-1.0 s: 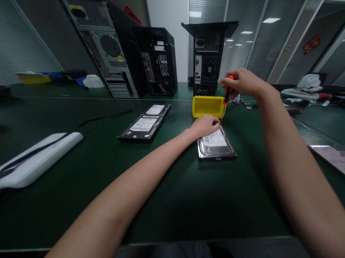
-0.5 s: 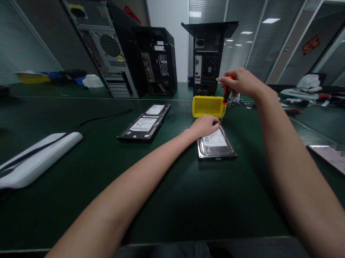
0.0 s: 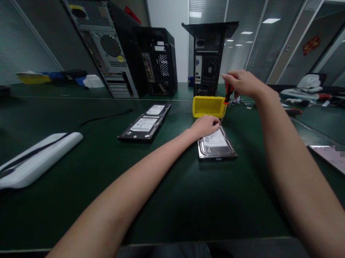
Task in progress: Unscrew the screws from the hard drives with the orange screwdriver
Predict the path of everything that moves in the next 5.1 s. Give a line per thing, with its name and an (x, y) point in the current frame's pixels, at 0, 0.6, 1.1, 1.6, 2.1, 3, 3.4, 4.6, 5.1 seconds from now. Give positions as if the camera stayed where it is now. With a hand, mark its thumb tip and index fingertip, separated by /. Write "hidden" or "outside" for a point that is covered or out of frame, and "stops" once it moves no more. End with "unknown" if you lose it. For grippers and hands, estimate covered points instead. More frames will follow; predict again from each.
right hand: (222, 77)/(227, 88) (223, 76)/(222, 89) (218, 82)/(222, 88) (219, 81)/(220, 88) (219, 78)/(219, 87) (217, 79)/(219, 88) (216, 80)/(220, 88) (214, 84)/(220, 88) (218, 81)/(220, 86)

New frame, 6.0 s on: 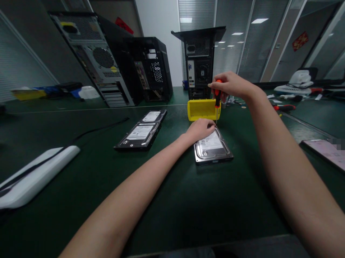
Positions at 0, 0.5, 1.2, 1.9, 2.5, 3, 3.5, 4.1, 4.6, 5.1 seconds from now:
orange and black screwdriver: (218, 99) (218, 99) (217, 100) (224, 104) (225, 101) (224, 101) (225, 102) (225, 102) (218, 100) (220, 100)
right hand: (208, 88)/(213, 92) (206, 90)/(210, 91) (213, 83)/(211, 83) (223, 94)/(228, 76) (228, 89)/(228, 80) (224, 90)/(224, 81) (223, 92)/(228, 84) (221, 91)/(229, 86) (211, 89)/(214, 81) (218, 90)/(215, 81)

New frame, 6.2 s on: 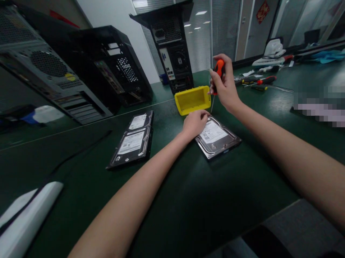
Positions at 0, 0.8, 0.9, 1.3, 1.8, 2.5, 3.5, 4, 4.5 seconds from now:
right hand: (213, 75)/(210, 56) (207, 73)/(206, 56) (209, 73)/(209, 55) (216, 69)/(206, 56) (212, 68)/(206, 56) (215, 69)/(209, 54) (208, 77)/(212, 61) (213, 69)/(206, 63) (209, 68)/(208, 62)

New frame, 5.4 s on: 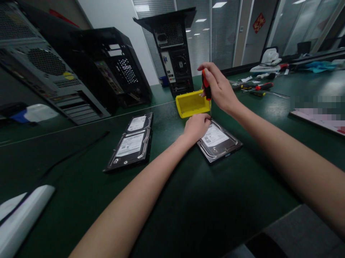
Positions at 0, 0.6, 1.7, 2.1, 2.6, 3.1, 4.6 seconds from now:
orange and black screwdriver: (208, 90) (213, 90) (215, 91) (216, 89) (217, 90) (215, 91) (218, 92)
right hand: (207, 73)/(197, 72) (211, 72)/(207, 70) (209, 76)/(209, 71) (217, 72)/(210, 73) (217, 73)/(212, 65) (221, 70)/(210, 71) (215, 72)/(217, 74)

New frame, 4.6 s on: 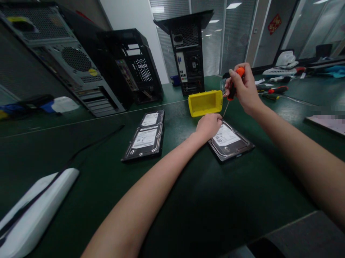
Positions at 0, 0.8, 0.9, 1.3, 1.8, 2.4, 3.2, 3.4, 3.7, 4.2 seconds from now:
right hand: (232, 71)/(233, 74) (240, 64)/(232, 77) (239, 65)/(232, 77) (235, 67)/(233, 75) (233, 70)/(233, 71) (233, 71)/(236, 75) (243, 68)/(232, 77) (239, 67)/(230, 72) (237, 68)/(230, 75) (235, 69)/(231, 75)

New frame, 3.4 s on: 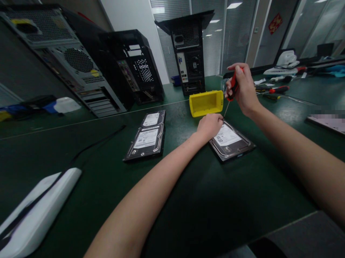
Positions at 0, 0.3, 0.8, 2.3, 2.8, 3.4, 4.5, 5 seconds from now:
right hand: (240, 68)/(231, 72) (237, 68)/(231, 75) (236, 70)/(232, 76) (233, 70)/(232, 76) (234, 70)/(231, 76) (233, 71)/(230, 75) (232, 72)/(229, 77) (238, 72)/(237, 71)

